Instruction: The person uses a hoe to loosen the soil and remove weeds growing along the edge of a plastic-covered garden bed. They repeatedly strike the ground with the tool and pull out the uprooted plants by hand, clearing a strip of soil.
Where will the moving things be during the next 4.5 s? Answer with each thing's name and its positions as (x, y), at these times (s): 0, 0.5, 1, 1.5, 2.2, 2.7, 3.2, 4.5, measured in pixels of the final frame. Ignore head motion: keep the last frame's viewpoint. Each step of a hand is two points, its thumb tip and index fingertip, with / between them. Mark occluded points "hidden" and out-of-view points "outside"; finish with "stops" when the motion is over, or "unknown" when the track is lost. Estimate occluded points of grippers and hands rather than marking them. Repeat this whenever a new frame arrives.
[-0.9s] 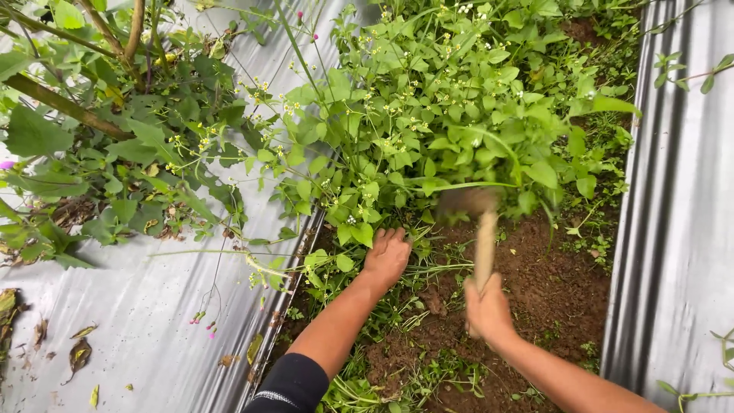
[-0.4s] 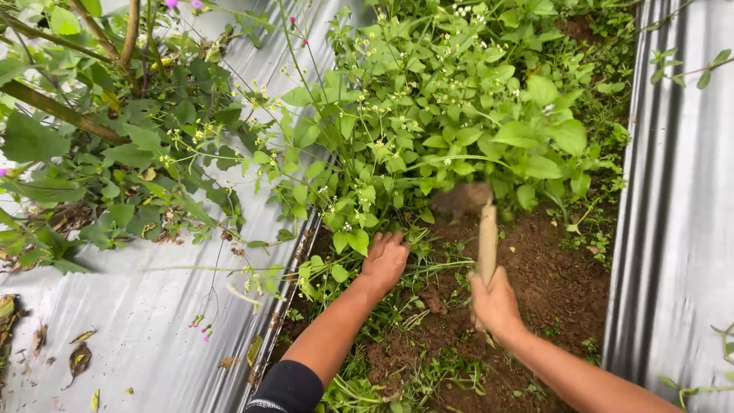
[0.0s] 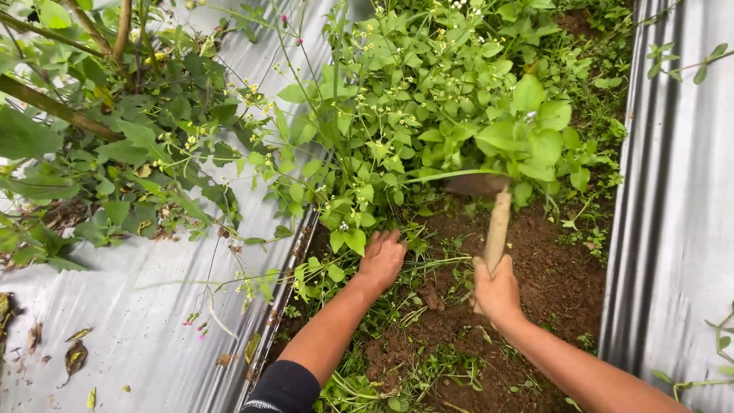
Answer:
small hand hoe with wooden handle: (497, 229) (466, 263) (497, 243) (463, 282) (469, 230) (442, 310) (464, 275) (475, 277)
bunch of green weeds: (367, 262) (366, 263) (364, 268) (359, 270) (355, 279) (357, 284) (362, 290) (359, 294)
left hand: (403, 253)/(409, 243) (392, 259)/(405, 254) (397, 264)/(401, 256) (375, 280)/(379, 278) (356, 288)/(354, 284) (381, 288)/(417, 269) (376, 301)/(404, 290) (380, 305)/(397, 295)
right hand: (477, 265)/(481, 269) (460, 296)/(461, 297) (473, 286)/(479, 288) (458, 320)/(460, 318) (456, 268)/(462, 268) (444, 358)/(451, 354) (461, 317)/(465, 320) (467, 321)/(471, 322)

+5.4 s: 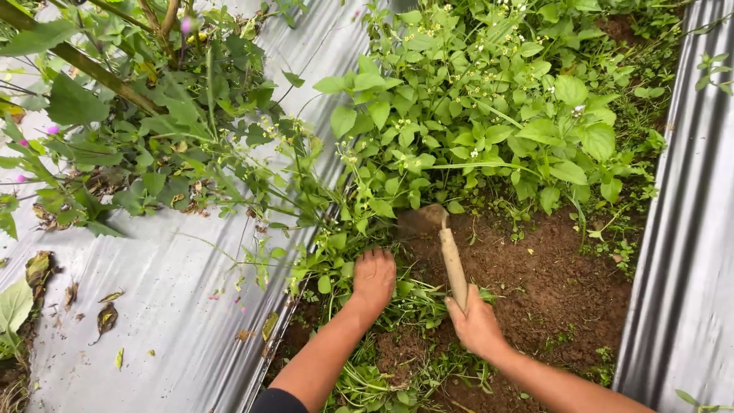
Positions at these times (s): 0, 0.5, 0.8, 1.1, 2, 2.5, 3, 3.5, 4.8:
small hand hoe with wooden handle: (453, 262) (456, 253) (454, 256) (444, 263) (459, 249) (444, 254) (433, 302) (494, 263) (471, 293)
bunch of green weeds: (365, 270) (362, 271) (361, 273) (361, 273) (359, 279) (357, 287) (360, 299) (369, 302) (374, 288)
left hand: (381, 275)/(380, 256) (383, 287)/(384, 253) (384, 287)/(383, 258) (382, 287)/(383, 260) (381, 298)/(384, 264) (379, 310)/(385, 281) (390, 317)/(394, 300) (405, 321)/(405, 302) (378, 293)/(362, 293)
right hand: (449, 303)/(457, 300) (451, 296)/(459, 294) (452, 298)/(458, 295) (448, 298)/(456, 295) (449, 295)/(454, 296) (435, 298)/(440, 300) (441, 347)/(444, 333) (480, 312)/(483, 310) (469, 342)/(477, 331)

